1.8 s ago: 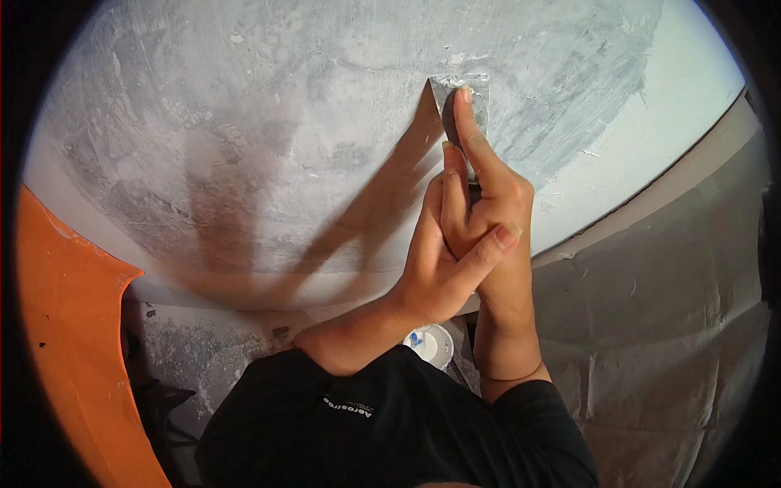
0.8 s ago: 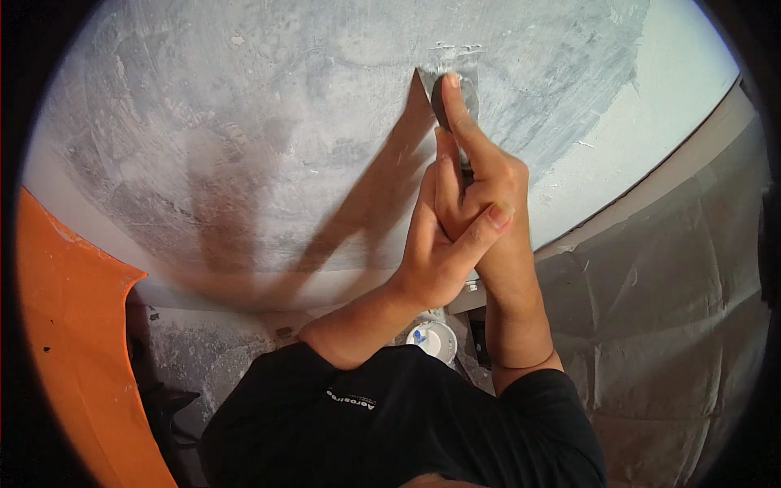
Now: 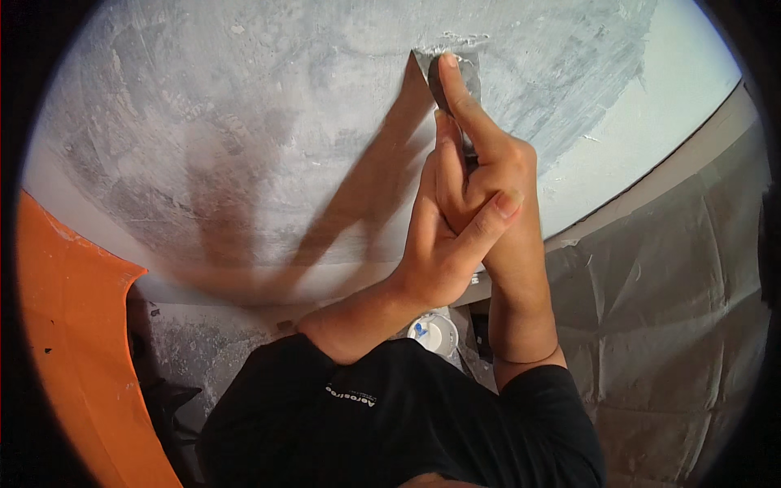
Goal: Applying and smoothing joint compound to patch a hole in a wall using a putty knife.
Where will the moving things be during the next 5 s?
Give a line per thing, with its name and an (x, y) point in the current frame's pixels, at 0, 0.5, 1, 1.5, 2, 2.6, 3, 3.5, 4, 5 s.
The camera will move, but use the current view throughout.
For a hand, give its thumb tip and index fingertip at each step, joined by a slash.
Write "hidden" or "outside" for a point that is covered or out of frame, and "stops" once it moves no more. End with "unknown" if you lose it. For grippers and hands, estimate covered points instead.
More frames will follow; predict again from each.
metal putty knife: (456, 105) (455, 109) (457, 101) (457, 178) (435, 169) (421, 197) (429, 234) (446, 220) (431, 146) (471, 126)
left hand: (506, 207)/(452, 125) (514, 206)/(461, 125) (520, 199)/(483, 123) (487, 256)/(447, 190) (428, 224)/(429, 188) (445, 261)/(444, 218) (425, 251)/(425, 209) (409, 232)/(421, 223) (426, 197)/(431, 156) (466, 180)/(479, 153)
right hand: (450, 134)/(445, 74) (449, 137)/(448, 77) (449, 130)/(441, 70) (452, 196)/(491, 156) (438, 176)/(426, 211) (427, 214)/(413, 237) (434, 251)/(428, 269) (446, 225)/(434, 244) (432, 141)/(409, 173) (476, 119)/(451, 167)

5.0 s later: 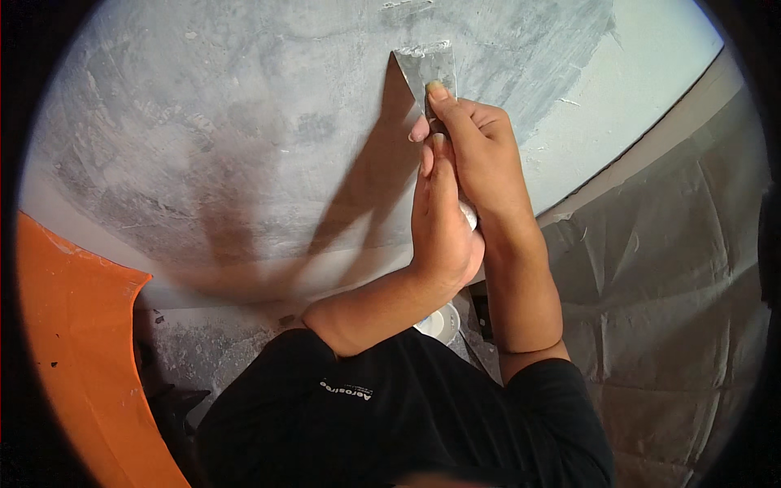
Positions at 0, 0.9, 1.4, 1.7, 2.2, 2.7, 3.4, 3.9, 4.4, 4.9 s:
metal putty knife: (434, 98) (428, 106) (421, 112) (421, 112) (422, 103) (410, 67) (497, 38) (460, 30) (491, 47) (489, 51)
left hand: (434, 153)/(450, 126) (426, 159)/(444, 128) (430, 164)/(444, 132) (429, 165)/(445, 134) (430, 165)/(444, 132) (415, 134)/(432, 99) (532, 203)/(533, 195) (482, 220)/(473, 214) (515, 282)/(489, 275) (517, 312)/(501, 309)
right hand: (437, 89)/(417, 140) (424, 98)/(411, 148) (421, 101)/(409, 150) (421, 102)/(410, 152) (422, 96)/(409, 147) (410, 63)/(398, 119) (499, 33)/(522, 63) (453, 31)/(498, 52) (481, 54)/(516, 78) (472, 59)/(502, 63)

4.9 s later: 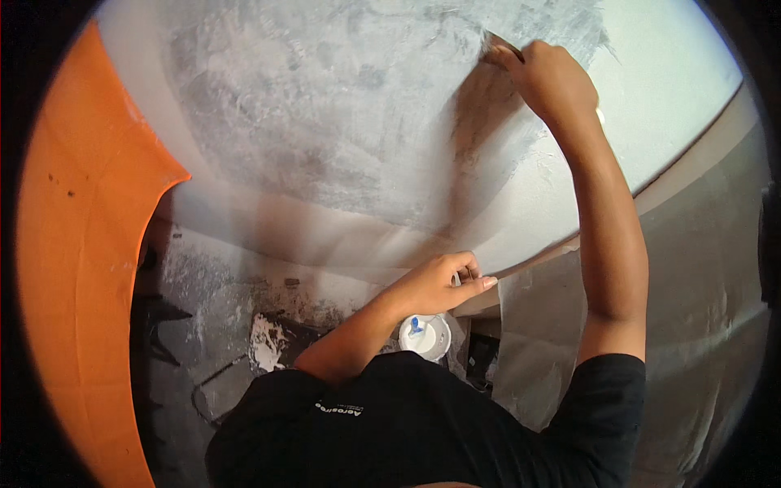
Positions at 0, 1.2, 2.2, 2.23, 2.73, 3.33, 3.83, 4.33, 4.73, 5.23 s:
metal putty knife: (508, 52) (485, 180) (484, 171) (485, 173) (478, 183) (499, 142) (506, 201) (480, 294) (482, 246) (510, 251)
left hand: (492, 288)/(478, 285) (432, 203)/(430, 222) (437, 211)/(430, 212) (437, 214)/(430, 216) (444, 261)/(433, 263) (435, 268)/(421, 268) (425, 297)/(406, 296) (427, 350)/(408, 351) (437, 335)/(424, 338) (451, 344)/(441, 344)
right hand: (490, 53)/(521, 67) (479, 211)/(490, 179) (475, 203)/(487, 163) (475, 204)/(487, 164) (470, 211)/(480, 176) (490, 180)/(500, 141) (498, 228)/(511, 196) (454, 295)/(460, 295) (487, 269)/(496, 258) (510, 268)/(508, 266)

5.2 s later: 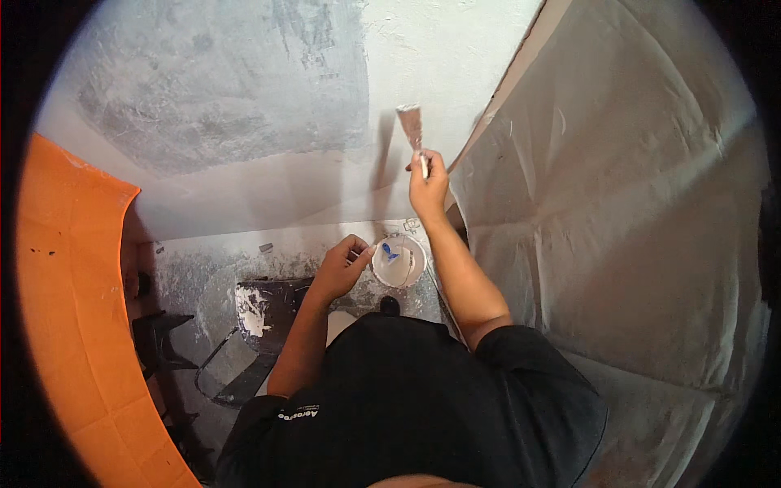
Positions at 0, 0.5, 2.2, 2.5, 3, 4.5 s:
metal putty knife: (415, 137) (410, 71) (257, 359) (221, 417) (187, 427) (245, 341)
left hand: (373, 252)/(366, 255) (372, 220)/(368, 222) (248, 395)/(250, 395) (226, 453)/(226, 452) (198, 459)/(192, 456) (233, 352)/(230, 355)
right hand: (419, 154)/(419, 153) (410, 77)/(407, 97) (257, 375)/(258, 381) (227, 427)/(220, 430) (190, 438)/(197, 436) (322, 377)/(334, 379)

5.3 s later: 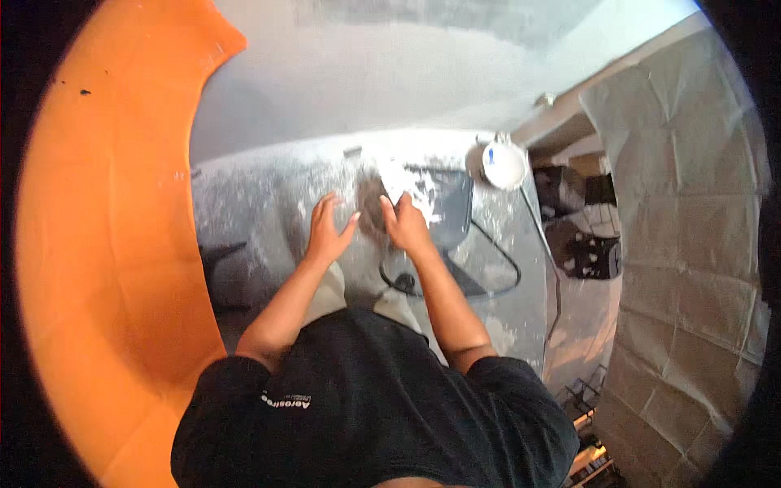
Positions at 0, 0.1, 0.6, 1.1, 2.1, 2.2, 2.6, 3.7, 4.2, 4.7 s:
metal putty knife: (395, 190) (359, 167) (310, 3) outside outside outside outside outside outside outside
left hand: (355, 216)/(341, 198) (331, 193)/(316, 174) (253, 44)/(248, 49) outside outside outside outside outside outside outside
right hand: (384, 202)/(399, 206) (364, 174)/(378, 175) (310, 24)/outside outside outside outside outside outside outside outside

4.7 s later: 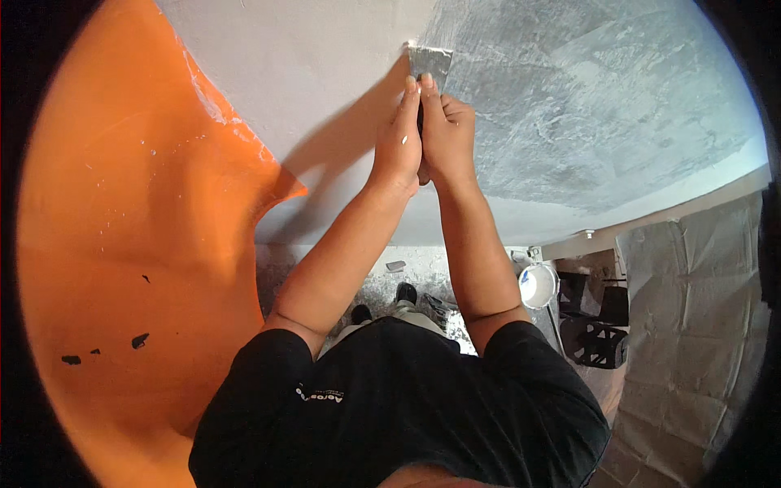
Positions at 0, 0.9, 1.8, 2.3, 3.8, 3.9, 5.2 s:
metal putty knife: (426, 78) (415, 75) (420, 67) (421, 75) (412, 134) (407, 144) (427, 101)
left hand: (406, 90)/(432, 95) (394, 80)/(425, 84) (398, 78)/(426, 78) (398, 79)/(424, 78) (396, 161)/(419, 183) (401, 228)/(389, 238) (411, 98)/(432, 99)
right hand: (424, 84)/(420, 128) (415, 76)/(413, 123) (420, 70)/(412, 117) (419, 72)/(413, 120) (415, 129)/(403, 163) (403, 150)/(401, 175) (430, 99)/(418, 129)

